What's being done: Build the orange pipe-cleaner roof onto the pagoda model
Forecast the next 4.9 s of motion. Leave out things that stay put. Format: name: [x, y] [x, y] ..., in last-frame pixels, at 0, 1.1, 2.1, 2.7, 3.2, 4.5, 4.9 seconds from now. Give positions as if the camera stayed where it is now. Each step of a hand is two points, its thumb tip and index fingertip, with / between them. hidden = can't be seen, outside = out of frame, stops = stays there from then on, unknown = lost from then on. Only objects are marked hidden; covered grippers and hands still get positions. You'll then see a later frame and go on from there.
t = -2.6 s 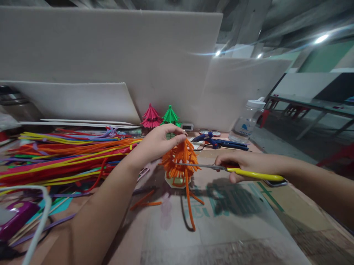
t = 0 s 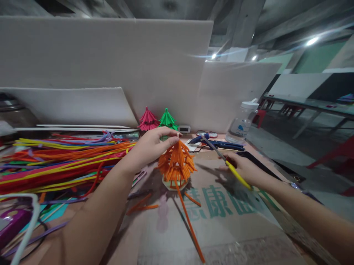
scissors with yellow and red handles: [228, 163] [234, 167] stops
left hand: [179, 138]/[180, 137] [184, 138]/[183, 139] [183, 138]/[181, 140] [187, 149]/[185, 140] [185, 140]/[183, 137] stops
right hand: [219, 167]/[220, 162] [190, 165]/[187, 161] [189, 167]/[186, 165] [206, 154]/[203, 151] [203, 153]/[200, 152] [201, 151]/[201, 155] [202, 144]/[201, 147]

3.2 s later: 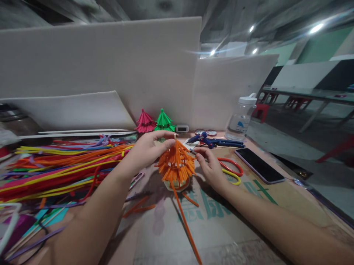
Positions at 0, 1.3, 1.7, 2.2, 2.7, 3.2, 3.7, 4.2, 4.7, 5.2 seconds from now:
blue hot glue gun: [198, 138] [198, 138] [198, 138] [198, 138] [198, 138] [201, 138] [209, 135] [211, 142] [215, 157] [212, 158]
long orange pipe cleaner: [185, 224] [185, 224] [185, 224] [178, 221] [190, 215] stops
right hand: [198, 153]/[195, 152] [198, 151]/[198, 155] [198, 144]/[197, 147] [176, 223]/[184, 214] [193, 191]/[203, 196] [203, 145]/[203, 139] [203, 141]/[205, 142] unknown

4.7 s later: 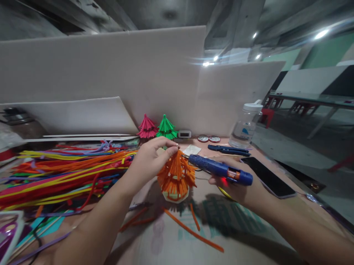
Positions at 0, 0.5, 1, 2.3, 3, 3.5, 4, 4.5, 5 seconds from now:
orange pipe-cleaner pagoda model: [176, 175] [177, 176] [177, 176] [175, 175] [173, 174] [173, 175] [172, 173] stops
blue hot glue gun: [220, 169] [218, 171] [217, 172] [216, 172] [217, 173] [215, 174] [213, 174] stops
left hand: [177, 147]/[177, 150] [178, 148]/[178, 151] [178, 148]/[178, 151] [175, 146]/[175, 150] [172, 145]/[173, 149] [174, 145]/[174, 149] [170, 143]/[171, 147] stops
right hand: [206, 179]/[206, 170] [207, 179]/[201, 167] [205, 181]/[201, 168] [205, 181]/[201, 168] [205, 183]/[200, 170] [204, 183]/[200, 169] [205, 182]/[201, 173] stops

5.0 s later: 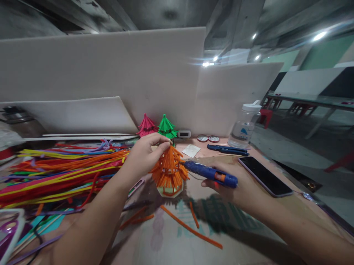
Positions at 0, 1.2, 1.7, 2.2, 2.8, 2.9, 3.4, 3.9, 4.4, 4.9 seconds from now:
blue hot glue gun: [210, 172] [211, 173] [211, 173] [212, 173] [215, 171] [212, 173] [211, 173] [212, 172] [202, 140] [202, 144]
right hand: [203, 182]/[201, 174] [203, 183]/[200, 173] [203, 183]/[198, 169] [203, 181]/[199, 166] [203, 181]/[202, 170] [203, 182]/[201, 171] [203, 182]/[201, 171] [205, 181]/[205, 173] [199, 143]/[202, 141] [210, 148]/[210, 144]

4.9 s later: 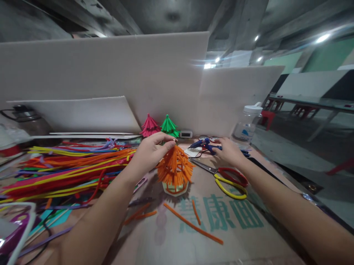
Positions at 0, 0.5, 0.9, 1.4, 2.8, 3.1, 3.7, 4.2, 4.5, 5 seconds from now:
long orange pipe cleaner: [192, 226] [178, 210] [199, 186] [201, 184] [198, 184] [200, 186] [186, 184] [190, 185] [193, 186] [193, 183]
left hand: [175, 142]/[175, 143] [176, 142]/[176, 143] [173, 139]/[174, 138] [181, 150]/[181, 151] [179, 145]/[179, 148] [179, 145]/[179, 148] [178, 148]/[180, 144] stops
right hand: [211, 148]/[211, 144] [182, 211]/[183, 213] [196, 182]/[194, 186] [187, 164]/[185, 164] [188, 170]/[191, 179] [188, 171]/[192, 179] [185, 175]/[190, 182] [186, 175]/[186, 180] [187, 173]/[189, 178] [187, 172]/[188, 176]

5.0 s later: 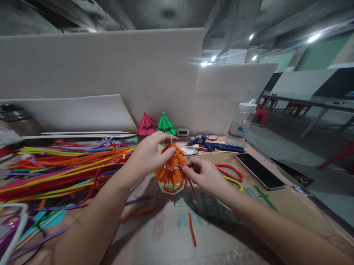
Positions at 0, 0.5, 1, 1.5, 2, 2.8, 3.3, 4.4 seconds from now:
long orange pipe cleaner: [189, 178] [188, 177] [188, 176] [187, 177] [187, 176] [180, 180] stops
right hand: [183, 169]/[185, 173] [182, 168]/[185, 171] [181, 170]/[183, 171] [180, 171]/[182, 173] [181, 171]/[182, 174] [182, 173]/[181, 176] [182, 171]/[183, 174] [179, 178]/[180, 182]

